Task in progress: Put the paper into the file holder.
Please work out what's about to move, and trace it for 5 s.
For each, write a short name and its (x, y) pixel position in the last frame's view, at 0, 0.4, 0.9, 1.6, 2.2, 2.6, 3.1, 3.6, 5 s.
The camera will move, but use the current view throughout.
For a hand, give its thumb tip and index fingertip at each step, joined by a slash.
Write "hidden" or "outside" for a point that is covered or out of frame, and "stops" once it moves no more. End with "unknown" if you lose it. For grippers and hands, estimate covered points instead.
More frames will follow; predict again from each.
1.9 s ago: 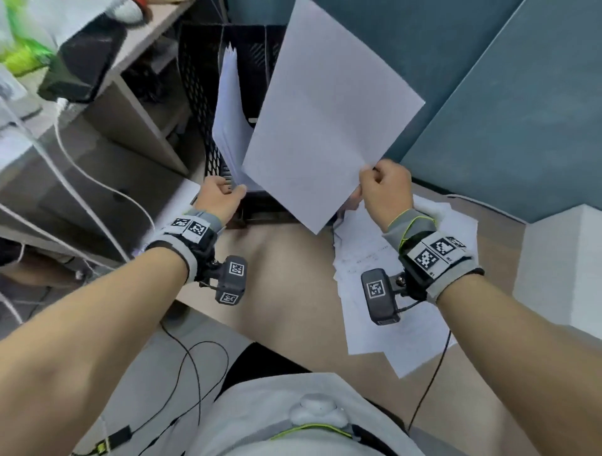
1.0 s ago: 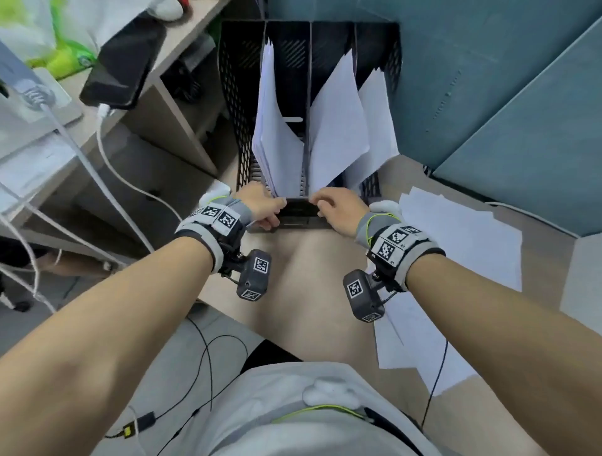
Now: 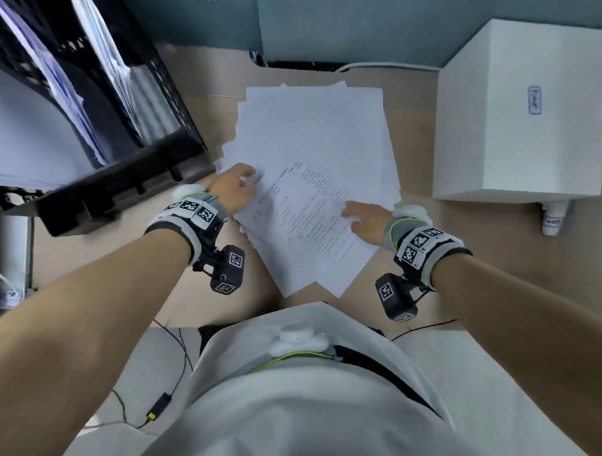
printed paper sheet: (310, 221) (314, 218) (303, 201) (275, 177) (275, 186) (251, 198) (222, 232) (164, 225) outside
left hand: (255, 188)/(256, 175) (267, 201)/(256, 205) (251, 169)/(248, 174) (253, 162)/(239, 183) (246, 182)/(244, 183) (216, 195)/(217, 191) (183, 215)/(186, 213) (120, 218)/(128, 218) (73, 133)/(42, 105)
right hand: (354, 223)/(343, 212) (355, 222)/(345, 209) (352, 195)/(353, 203) (362, 184)/(382, 172) (400, 169)/(402, 176) (345, 173)/(339, 170) (336, 220)/(332, 217) (282, 216)/(275, 218) (63, 93)/(99, 96)

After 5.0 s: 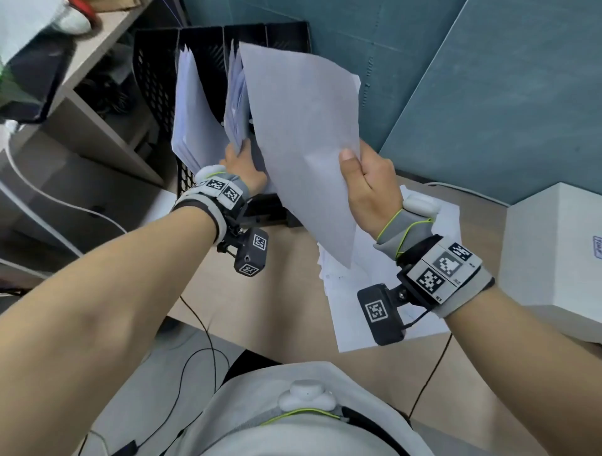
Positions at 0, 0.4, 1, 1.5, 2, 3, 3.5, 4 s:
printed paper sheet: (306, 141) (294, 77) (252, 129) hidden hidden hidden hidden hidden
blank white paper sheet: hidden hidden hidden (379, 256) (379, 256) (381, 256) (375, 246) (355, 232)
left hand: (263, 168)/(249, 147) (251, 176)/(250, 154) (238, 181)/(243, 164) (327, 198)/(328, 198) (337, 227)/(340, 216) (358, 221)/(353, 213) (360, 235)/(346, 241) (335, 223)/(338, 227)
right hand: (348, 147)/(337, 153) (308, 116)/(301, 136) (262, 180)/(260, 163) (380, 207)/(363, 202) (417, 279)/(404, 266) (436, 249)/(441, 236) (425, 245)/(421, 248) (431, 243)/(438, 238)

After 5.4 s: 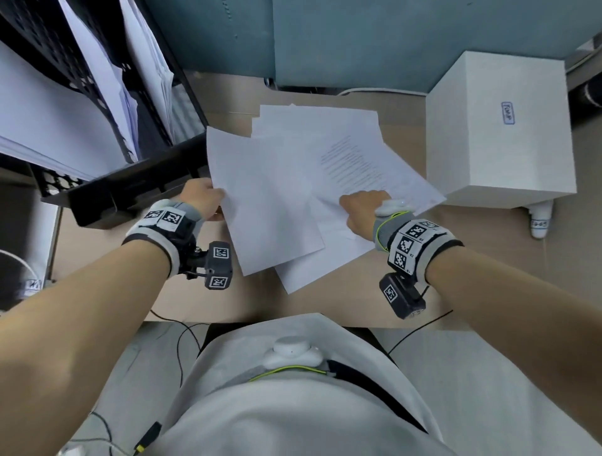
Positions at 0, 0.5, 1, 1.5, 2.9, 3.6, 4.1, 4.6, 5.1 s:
blank white paper sheet: (263, 197) (246, 199) (245, 199) (246, 179) (330, 122) (215, 132) (39, 16) (4, 94) (16, 123)
blank white paper sheet: hidden (321, 182) (319, 164) (329, 143) (338, 124) (217, 133) (37, 16) (2, 94) (16, 123)
left hand: (221, 194)/(230, 194) (201, 197)/(208, 203) (204, 202)/(212, 200) (203, 181)/(212, 179) (288, 132)/(291, 123) (175, 143)/(178, 146) (63, 159)/(53, 165) (32, 157)/(46, 167) (152, 157)/(155, 171)
right hand: (359, 212)/(351, 211) (333, 214)/(337, 197) (316, 207)/(314, 197) (346, 154)/(338, 154) (379, 149)/(389, 144) (280, 144)/(282, 156) (149, 92)/(148, 110) (110, 158)/(113, 170) (193, 150)/(175, 147)

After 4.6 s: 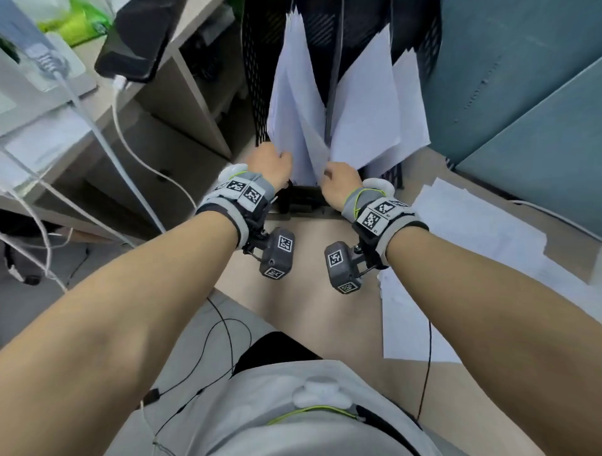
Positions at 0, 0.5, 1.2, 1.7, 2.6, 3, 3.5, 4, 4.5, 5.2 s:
blank white paper sheet: (306, 108) (306, 133) hidden hidden hidden hidden hidden hidden hidden hidden
blank white paper sheet: (306, 108) (306, 133) hidden hidden hidden hidden hidden hidden hidden hidden
paper sheet with printed text: (560, 291) (560, 291) (560, 291) (560, 291) (547, 315) (541, 312) (473, 273) (486, 264) (584, 231) (541, 238)
paper sheet with dense printed text: (430, 268) (430, 268) (430, 268) (432, 256) (428, 262) (431, 262) (435, 265) (458, 265) (557, 223) (521, 230)
left hand: (283, 154)/(282, 164) (375, 198)/(366, 208) (435, 260)/(441, 260) (411, 246)/(412, 245) (398, 245)/(393, 244) (402, 247)/(396, 248) (391, 242)/(390, 246) (438, 245)/(428, 247) (529, 213)/(530, 207) (481, 220)/(470, 225)
right hand: (326, 177)/(320, 186) (411, 208)/(395, 198) (517, 327)/(505, 314) (479, 293)/(503, 314) (489, 322)/(459, 298) (482, 312)/(476, 302) (473, 243)/(466, 241) (497, 240)/(492, 231) outside/(601, 241) (597, 278)/(592, 265)

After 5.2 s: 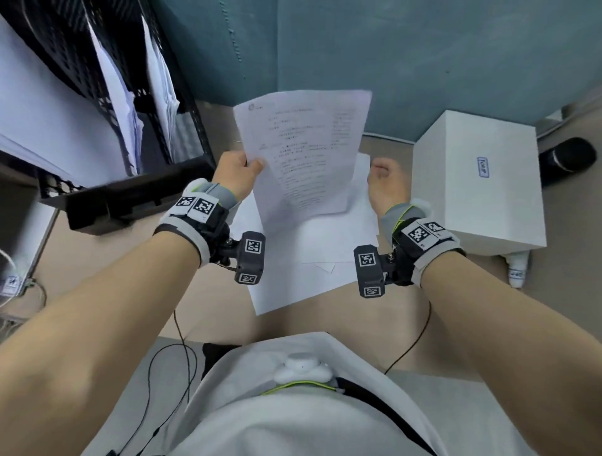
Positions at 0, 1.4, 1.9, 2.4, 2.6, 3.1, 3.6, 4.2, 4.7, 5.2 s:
paper sheet with printed text: (303, 155) outside (55, 58) (89, 84) hidden hidden hidden hidden hidden hidden
paper sheet with dense printed text: (303, 155) outside (54, 58) (89, 84) hidden hidden hidden hidden hidden hidden
white paper sheets with printed form: hidden hidden hidden (306, 227) (306, 227) (306, 227) (306, 227) (306, 226) (306, 207) (308, 190)
left hand: (261, 158)/(263, 166) (103, 151)/(97, 118) (96, 146)/(98, 118) (166, 165)/(180, 167) (217, 155)/(230, 156) (246, 209)/(248, 197) (252, 183)/(250, 183) (267, 205)/(254, 202) (271, 183)/(262, 184) (290, 169)/(296, 182)
right hand: (373, 174)/(371, 164) (119, 46)/(114, 50) (108, 123)/(102, 105) (210, 158)/(191, 151) (265, 169)/(248, 163) (335, 234)/(327, 220) (336, 233)/(328, 221) (333, 212)/(335, 180) (320, 202)/(341, 207) (292, 175)/(287, 184)

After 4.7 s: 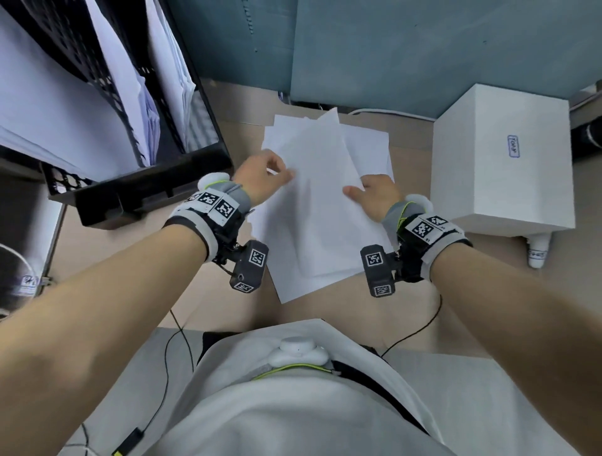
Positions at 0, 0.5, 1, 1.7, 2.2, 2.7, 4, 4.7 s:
white paper sheets with printed form: (325, 193) (328, 175) (313, 168) (297, 188) (287, 218) (285, 220) (301, 202) (301, 208)
blank white paper sheet: hidden hidden hidden hidden (358, 194) (358, 194) (353, 103) (344, 198)
left hand: (294, 171)/(283, 172) (317, 157)/(323, 169) (282, 163)/(281, 168) (263, 173)/(258, 171) (258, 191)/(253, 196) (259, 195)/(252, 194) (267, 193)/(266, 195) (261, 194)/(258, 206)
right hand: (344, 188)/(369, 195) (320, 163)/(312, 172) (351, 166)/(348, 184) (344, 226)/(340, 229) (380, 201)/(384, 195) (368, 203)/(391, 194) (396, 107)/(398, 106) (315, 243)/(302, 247)

